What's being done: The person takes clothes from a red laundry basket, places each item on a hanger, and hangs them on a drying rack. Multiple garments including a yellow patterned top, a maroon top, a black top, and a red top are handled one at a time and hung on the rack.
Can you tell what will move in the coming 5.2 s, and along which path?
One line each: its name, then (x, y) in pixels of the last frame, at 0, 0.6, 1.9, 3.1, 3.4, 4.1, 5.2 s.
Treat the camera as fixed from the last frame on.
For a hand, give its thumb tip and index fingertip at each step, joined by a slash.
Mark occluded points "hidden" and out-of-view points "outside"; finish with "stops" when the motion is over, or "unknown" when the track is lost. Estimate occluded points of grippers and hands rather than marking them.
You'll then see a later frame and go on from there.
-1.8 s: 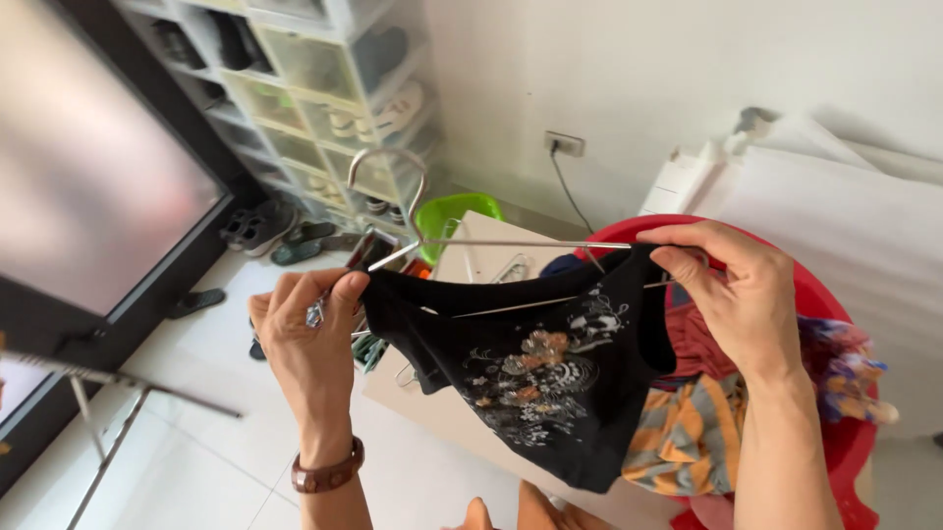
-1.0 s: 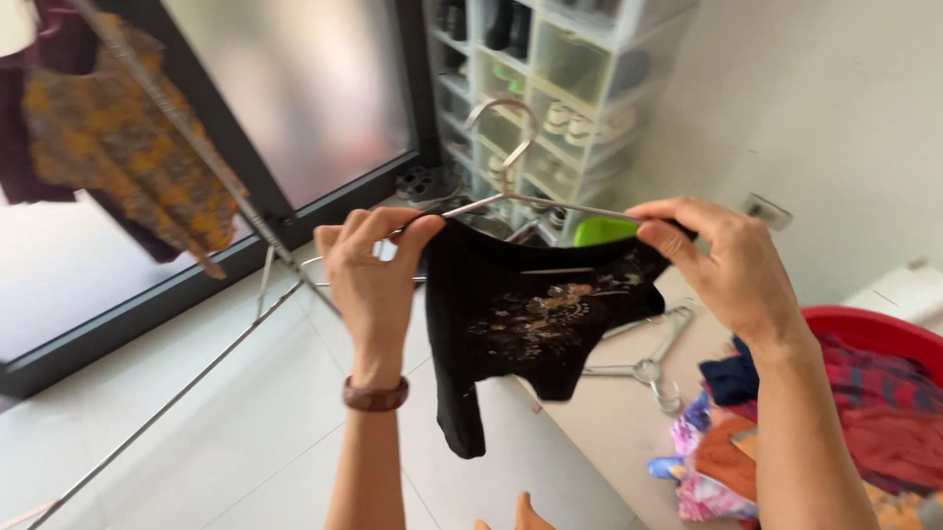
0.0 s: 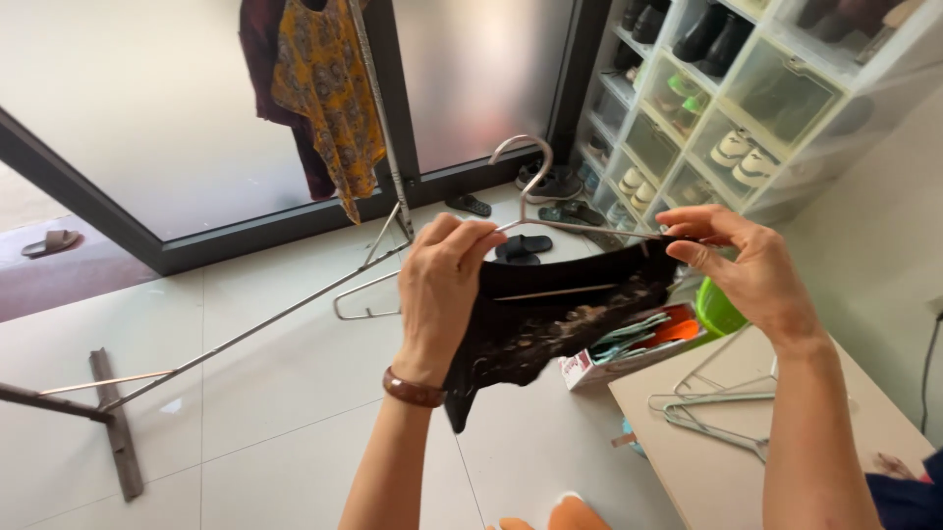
black floral top: (553, 317) (479, 296) (177, 72) outside outside outside hidden
silver wire hanger: (523, 238) (416, 213) outside outside outside outside hidden
left hand: (502, 234)/(498, 230) (396, 214)/(395, 218) outside outside (225, 3)/outside (308, 94)/(319, 87) outside
right hand: (667, 255)/(661, 220) (554, 185)/(560, 134) outside outside (294, 16)/(298, 2) (359, 129)/(363, 124) outside

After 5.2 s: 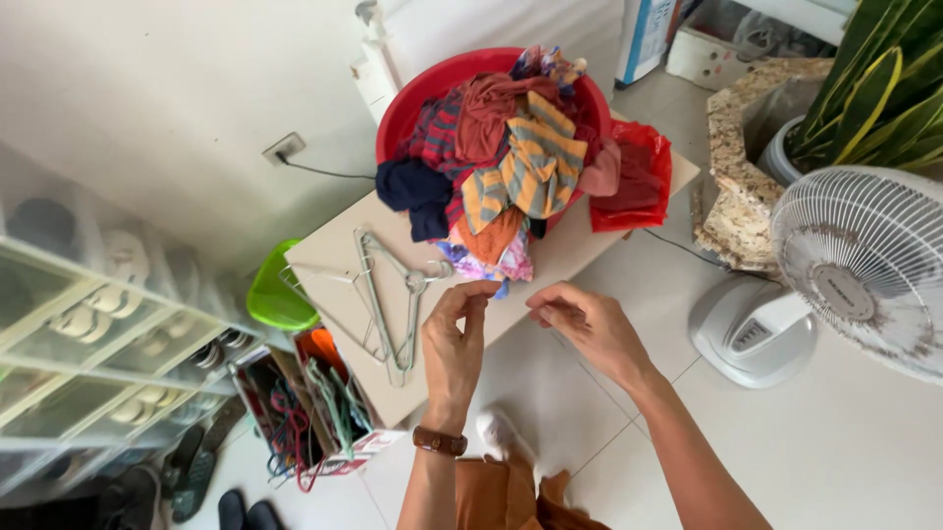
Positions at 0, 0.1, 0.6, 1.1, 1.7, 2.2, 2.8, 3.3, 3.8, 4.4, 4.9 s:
red top: (489, 115) (489, 115) (489, 115) (475, 107) (431, 25) (453, 100) (452, 119) (478, 99) (481, 126) (475, 172) (469, 162)
left hand: (480, 299)/(500, 287) (482, 256)/(503, 245) (462, 119)/(465, 104) (462, 119)/(456, 112) (317, 1)/outside (344, 108)/(330, 95) (451, 104)/(444, 93) (398, 128)/(396, 121) (377, 113)/(390, 122) (392, 195)/(391, 192) (388, 152)/(386, 159)
right hand: (541, 313)/(531, 307) (545, 274)/(535, 269) (530, 129)/(525, 130) (497, 84)/(495, 70) outside outside (475, 77)/(467, 68) outside (488, 3)/outside (440, 101)/(428, 91) (428, 91)/(433, 80)

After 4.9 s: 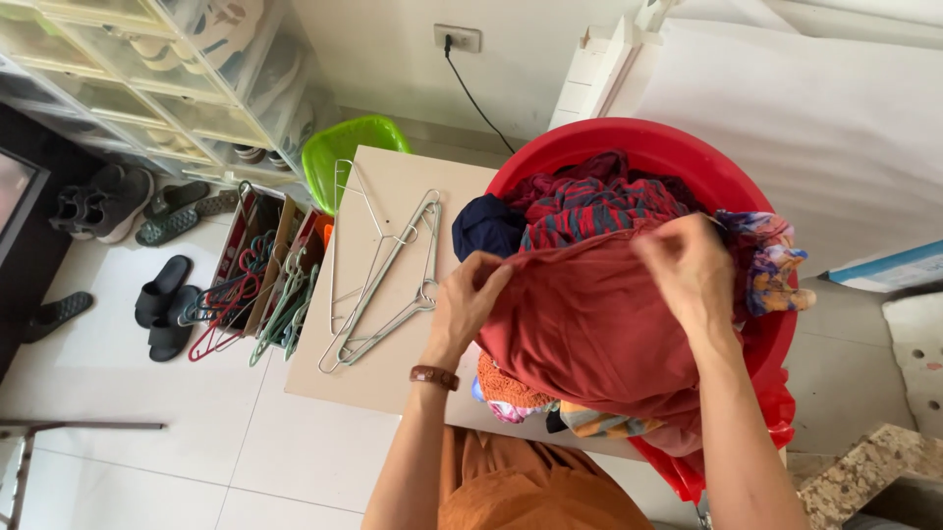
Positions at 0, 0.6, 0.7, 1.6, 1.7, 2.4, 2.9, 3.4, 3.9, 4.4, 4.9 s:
red top: (597, 324) (769, 365) (788, 359) (608, 330) (597, 332) (510, 319) stops
pale green plastic hanger: (401, 283) (401, 283) (401, 283) (401, 283) (401, 283) (401, 283) (403, 281) (413, 274) (394, 226) (415, 205) (452, 134)
silver wire hanger: (357, 243) (357, 243) (357, 243) (357, 243) (357, 243) (357, 243) (351, 231) (369, 232) (386, 231) (388, 230) (402, 275)
silver wire hanger: (396, 287) (396, 287) (396, 287) (396, 287) (396, 287) (396, 287) (396, 287) (396, 287) (408, 240) (405, 235) (415, 274)
left hand: (509, 271)/(504, 267) (661, 302)/(667, 287) (658, 296)/(663, 280) (464, 307)/(465, 278) (459, 306)/(459, 288) (342, 314)/(347, 305) (350, 272)/(345, 251) (358, 272)/(361, 260) (388, 259)/(381, 263) (379, 274)/(375, 269) (405, 300)/(407, 297)
right hand: (635, 248)/(657, 238) (883, 308)/(868, 266) outside (678, 258)/(680, 238) (586, 282)/(590, 257) (376, 332)/(374, 332) (403, 314)/(412, 319) (411, 311)/(421, 316) (393, 261)/(403, 263) (406, 228)/(411, 226) (439, 180)/(445, 172)

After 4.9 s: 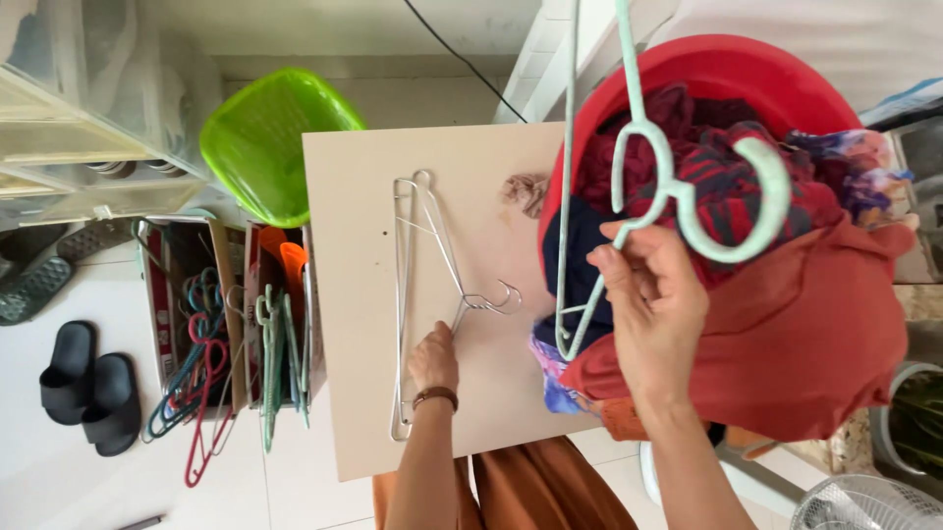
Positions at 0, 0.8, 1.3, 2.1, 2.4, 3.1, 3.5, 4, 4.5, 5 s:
red top: (774, 336) outside outside outside outside outside outside outside hidden hidden
pale green plastic hanger: (619, 162) outside outside outside outside outside outside outside hidden hidden
silver wire hanger: (424, 306) (445, 343) stops
silver wire hanger: (436, 297) (456, 335) stops
left hand: (445, 340)/(444, 335) (672, 391)/(662, 376) (759, 481)/(760, 443) (841, 513)/(820, 463) (862, 519)/(838, 464) outside outside outside unknown
right hand: (602, 246)/(608, 228) outside outside outside outside outside outside outside outside unknown

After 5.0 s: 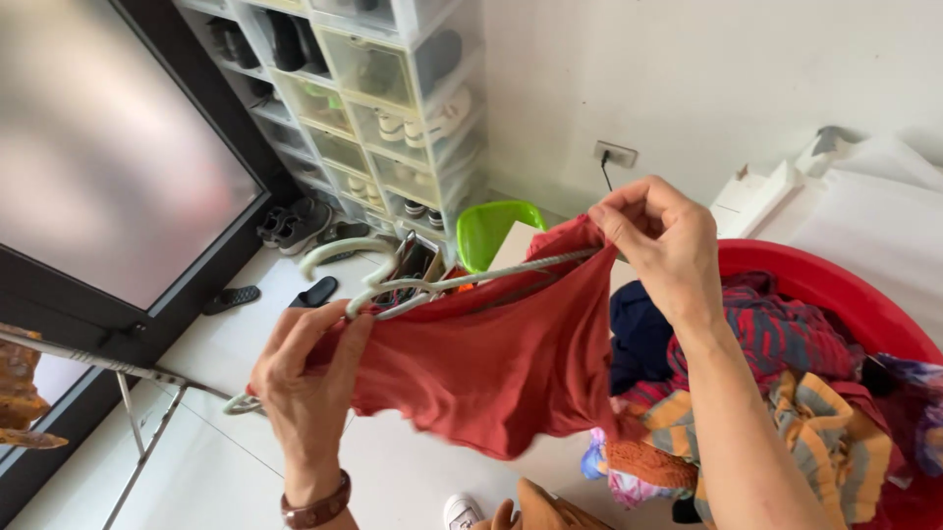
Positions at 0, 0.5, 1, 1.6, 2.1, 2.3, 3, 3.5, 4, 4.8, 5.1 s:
red top: (486, 361) (427, 330) (483, 323) (483, 314) (377, 345) (342, 332) (379, 369) (399, 327) (428, 313) (465, 299) (467, 299)
pale green plastic hanger: (405, 297) (383, 278) (390, 270) (348, 266) (350, 260) (369, 239) (339, 215) (349, 266) (399, 267) (375, 270) (366, 264)
left hand: (367, 320)/(351, 301) (359, 301)/(344, 280) (364, 288)/(352, 272) (307, 290)/(304, 277) (312, 287)/(306, 272) (341, 262)/(335, 253) (309, 257)/(287, 247) (309, 290)/(295, 274) (375, 285)/(367, 274) (354, 286)/(353, 284) (347, 281)/(341, 280)
right hand: (596, 216)/(603, 219) (521, 265)/(518, 253) (597, 230)/(589, 204) (668, 260)/(679, 252) (564, 305)/(557, 277) (486, 332)/(478, 318) (392, 370)/(407, 329) (534, 282)/(534, 264) (510, 273)/(503, 262) (565, 226)/(596, 192) (569, 260)/(593, 256)

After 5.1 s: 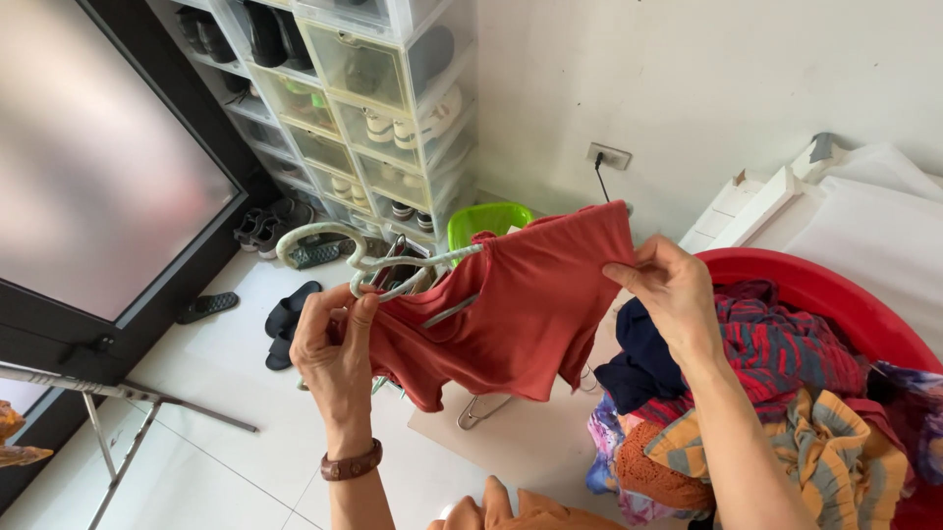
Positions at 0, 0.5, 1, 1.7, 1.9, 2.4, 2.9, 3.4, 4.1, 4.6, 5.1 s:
red top: (501, 312) (479, 325) (462, 351) (469, 351) (477, 344) (464, 335) (467, 335) (455, 334) (390, 345) (351, 388) outside
pale green plastic hanger: (398, 274) (403, 285) (421, 293) (460, 267) (490, 247) (539, 218) (514, 222) (490, 231) (363, 254) (287, 318) (273, 489)
left hand: (378, 292)/(371, 291) (383, 298)/(376, 295) (397, 303)/(389, 300) (357, 319)/(360, 311) (355, 325)/(353, 308) (284, 298)/(275, 288) (340, 289)/(346, 286) (321, 307)/(316, 291) (287, 294)/(287, 284) (214, 395)/(212, 382) outside
right hand: (603, 271)/(627, 268) (630, 242)/(657, 245) (541, 276)/(542, 265) (576, 268)/(577, 254) (592, 263)/(591, 239) (638, 247)/(640, 225) (618, 246)/(620, 223) (603, 240)/(605, 216) (545, 264)/(574, 187) (522, 247)/(534, 201) (522, 281)/(511, 264)

